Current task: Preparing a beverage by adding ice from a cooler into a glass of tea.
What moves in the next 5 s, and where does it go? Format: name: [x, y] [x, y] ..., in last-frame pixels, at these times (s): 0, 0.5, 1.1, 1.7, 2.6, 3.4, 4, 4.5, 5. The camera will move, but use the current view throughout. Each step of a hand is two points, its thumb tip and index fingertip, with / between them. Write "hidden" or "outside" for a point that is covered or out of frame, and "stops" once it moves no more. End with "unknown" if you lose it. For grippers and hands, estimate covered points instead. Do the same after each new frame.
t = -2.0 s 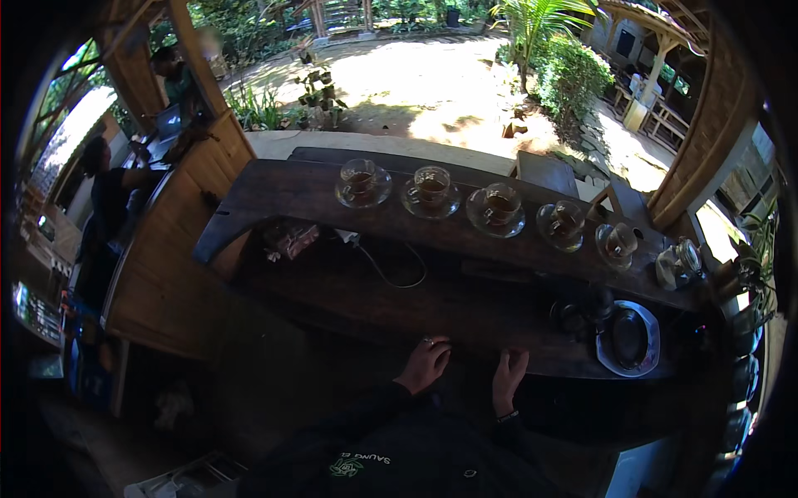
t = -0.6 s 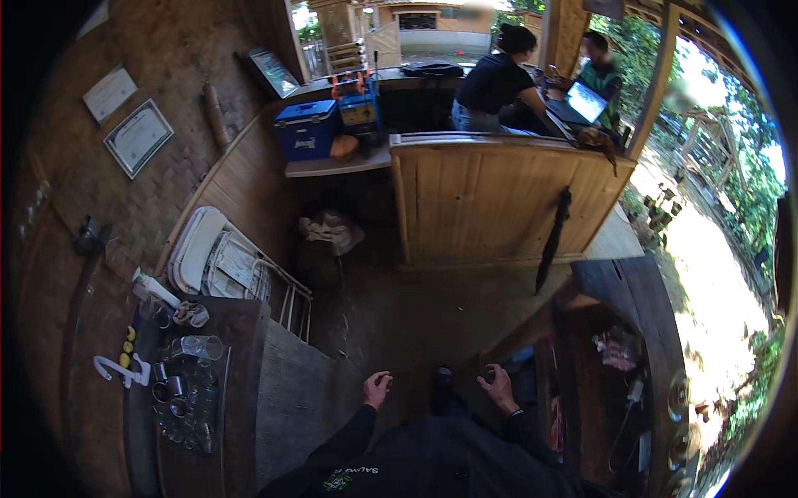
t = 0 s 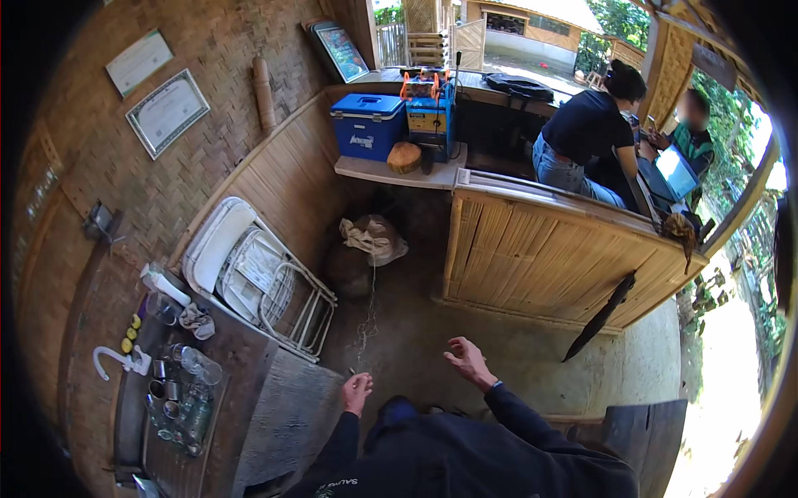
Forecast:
blue cooler lid: [368, 105] [368, 105] [368, 105] [368, 105] [368, 105] [366, 108] [366, 109] [365, 107] [367, 86]
left hand: [365, 379]/[368, 376] [351, 311]/[354, 309] [356, 224]/[360, 222] [352, 166]/[356, 167] [358, 127]/[360, 128] [332, 117]/[322, 122] [335, 120]/[327, 125] [332, 113]/[328, 119] [333, 86]/[330, 87]
right hand: [445, 356]/[452, 344] [428, 283]/[431, 282] [397, 208]/[399, 209] [391, 153]/[392, 155] [391, 139]/[394, 142] [382, 127]/[396, 118] [388, 125]/[399, 115] [387, 121]/[398, 113] [388, 91]/[405, 84]

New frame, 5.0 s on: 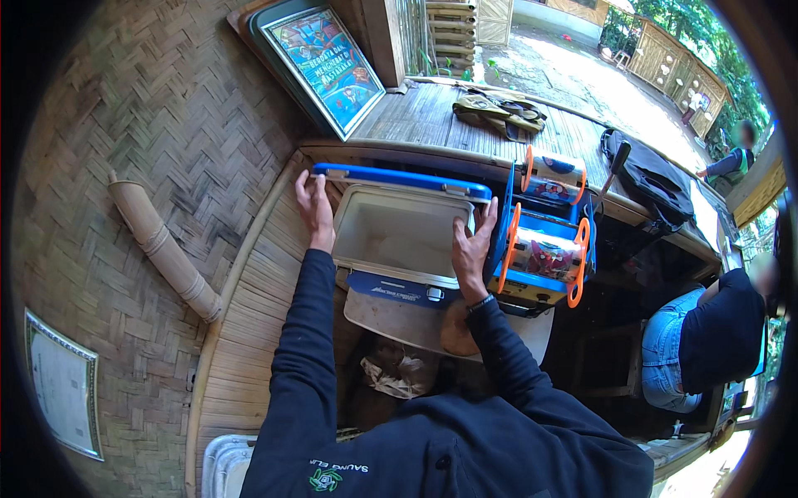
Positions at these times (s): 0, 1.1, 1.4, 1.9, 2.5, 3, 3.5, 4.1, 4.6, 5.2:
blue cooler lid: [400, 182] [414, 147] stops
left hand: [317, 177]/[310, 172] [351, 121]/[342, 107] [351, 119]/[340, 111] [358, 144]/[349, 134] [398, 260]/[402, 240] [397, 266]/[412, 250] [402, 271]/[421, 250] [401, 273]/[418, 248] [406, 271]/[421, 249] [409, 277]/[430, 255]
right hand: [458, 219]/[498, 198] [465, 147]/[496, 138] [464, 144]/[492, 135] [449, 155]/[479, 143] [428, 294]/[429, 278] [492, 330]/[494, 320] [509, 338]/[517, 329] [499, 340]/[503, 333] [496, 342]/[504, 336] [494, 341]/[496, 335]

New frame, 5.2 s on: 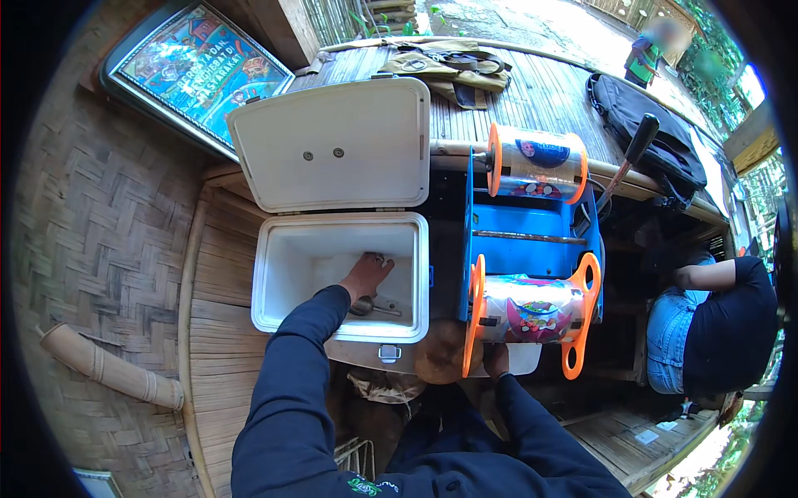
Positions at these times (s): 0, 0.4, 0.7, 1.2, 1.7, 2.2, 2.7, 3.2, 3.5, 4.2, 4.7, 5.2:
plastic bag of ice: [355, 270] [356, 272] [346, 275] [313, 267] [290, 276] [301, 282] [302, 281] [296, 283] [286, 283] [285, 287] [284, 286] [297, 274]
dark stone pestle: hidden hidden hidden [491, 336] [517, 377] [356, 273] [349, 244] [363, 245] [362, 260] [340, 306] [321, 295] [201, 238]
left hand: [372, 292]/[391, 262] [371, 297]/[388, 262] [369, 296]/[376, 255] [337, 278]/[307, 239] [312, 269]/[273, 241] [331, 274]/[284, 249] [333, 274]/[291, 252] [311, 268]/[282, 246] [265, 270]/[278, 248] [266, 270]/[293, 246] [274, 267]/[293, 245] [278, 263]/[290, 241]
right hand: [483, 347]/[484, 338] [483, 342]/[485, 337] [483, 342]/[486, 334] [485, 343]/[495, 334] [516, 390]/[517, 389] [334, 290]/[362, 263] [326, 259]/[352, 236] [343, 259]/[367, 240] [338, 278]/[361, 258] [325, 319]/[344, 287] [316, 310]/[330, 275] [216, 277]/[210, 192]

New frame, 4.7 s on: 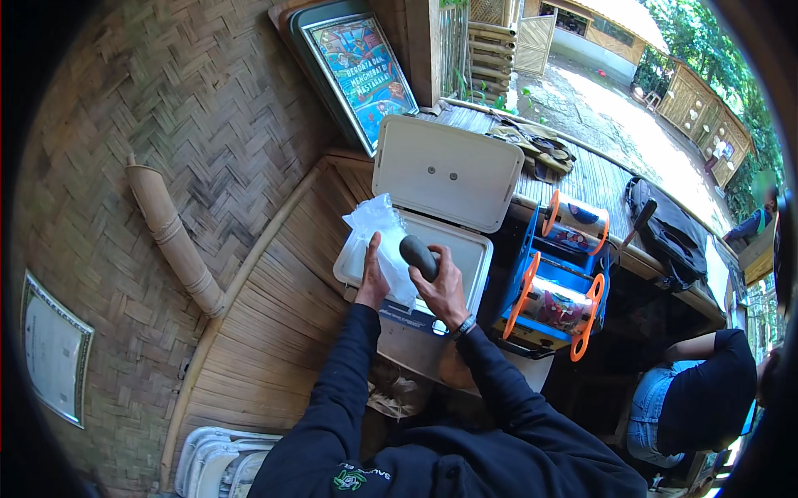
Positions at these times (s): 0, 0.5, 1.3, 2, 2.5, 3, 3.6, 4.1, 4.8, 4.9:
plastic bag of ice: [385, 249] [396, 246] [390, 245] [401, 252] [402, 256] [398, 252] [397, 247] stops
dark stone pestle: [420, 259] [438, 164] [419, 235] [419, 214] [409, 229] [438, 228] [418, 183] [424, 218] [393, 213] [399, 217]
left hand: [376, 236]/[390, 230] [378, 235]/[385, 228] [367, 233]/[395, 228] [368, 235]/[395, 229] [372, 237]/[396, 232] [364, 236]/[400, 227] [366, 234]/[396, 226] [359, 233]/[392, 224] [372, 235]/[390, 224] [368, 234]/[390, 224]
right hand: [414, 267]/[431, 249] [434, 186]/[458, 148] [419, 233]/[429, 220] [419, 216]/[430, 197] [400, 230]/[409, 213] [433, 228]/[442, 215] [428, 214]/[444, 189] [426, 216]/[429, 203] [394, 216]/[399, 198] [397, 219]/[402, 200]

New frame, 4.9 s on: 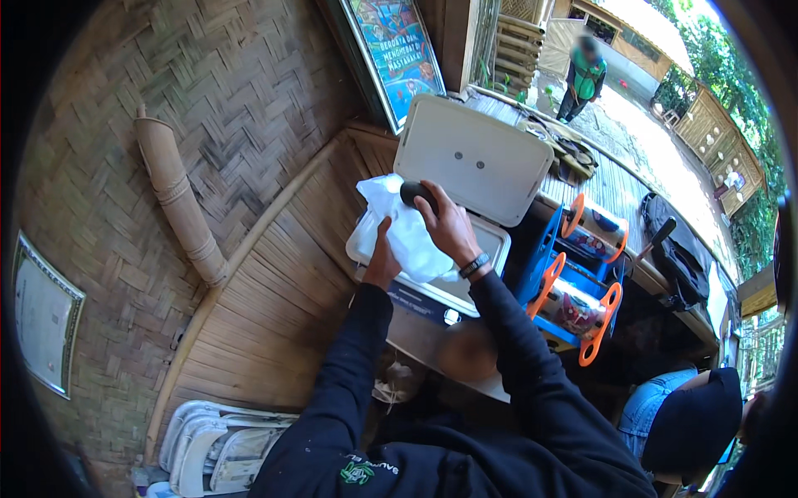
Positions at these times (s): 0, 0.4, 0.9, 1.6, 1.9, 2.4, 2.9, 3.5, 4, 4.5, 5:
plastic bag of ice: [405, 232] [409, 230] [398, 224] [402, 218] [407, 227] [423, 223] [410, 208] [398, 222] [402, 201] [399, 191] [393, 204]
dark stone pestle: [420, 199] [442, 218] [633, 97] [459, 207] [465, 191] [519, 139] [450, 191] [440, 231] [441, 232] [454, 233] [447, 236]
left hand: [383, 214]/[405, 206] [371, 210]/[403, 204] [363, 207]/[394, 199] [372, 202]/[409, 199] [373, 210]/[412, 207] [398, 202]/[426, 199] [376, 201]/[407, 194] [375, 209]/[396, 202] [384, 195]/[407, 187] [370, 190]/[398, 182] [363, 199]/[389, 190]
right hand: [418, 201]/[425, 182] [447, 219]/[448, 202] [627, 127]/[639, 94] [462, 210]/[464, 194] [465, 198]/[471, 178] [488, 172]/[509, 140] [450, 196]/[454, 185] [442, 243]/[451, 211] [462, 252]/[482, 219] [451, 242]/[460, 218] [448, 247]/[459, 219]

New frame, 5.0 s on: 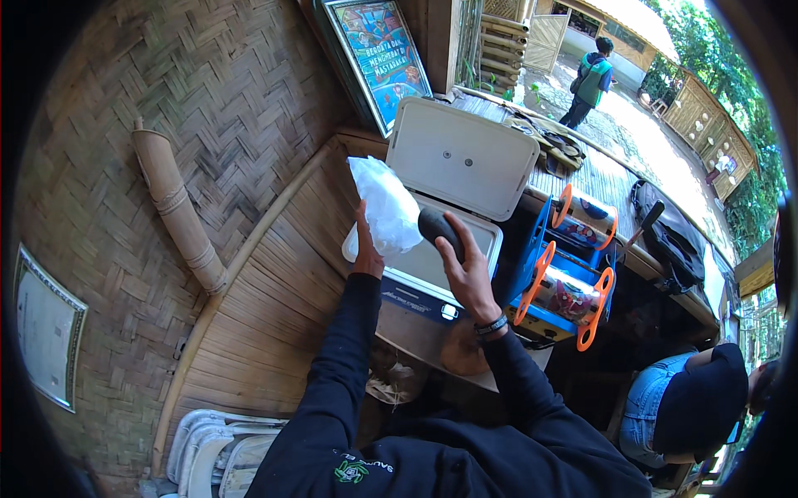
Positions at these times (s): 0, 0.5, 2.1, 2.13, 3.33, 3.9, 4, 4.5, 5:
plastic bag of ice: [387, 205] [393, 200] [397, 225] [393, 224] [406, 234] [405, 241] [398, 241] [402, 241] [407, 229]
dark stone pestle: [440, 232] [433, 238] [440, 208] [440, 210] [431, 207] [442, 200] [462, 148] [418, 226] [433, 176]
left hand: [357, 202]/[382, 192] [365, 205]/[388, 193] [373, 213]/[398, 206] [369, 212]/[394, 206] [380, 220]/[410, 213] [374, 225]/[413, 221] [372, 224]/[412, 220] [372, 223]/[404, 214] [376, 217]/[405, 211]
right hand: [441, 242]/[451, 216] [432, 254]/[442, 226] [437, 211]/[441, 197] [441, 212]/[445, 198] [432, 208]/[434, 197] [440, 207]/[446, 193] [466, 168]/[479, 143] [416, 233]/[423, 214] [451, 200]/[468, 172]

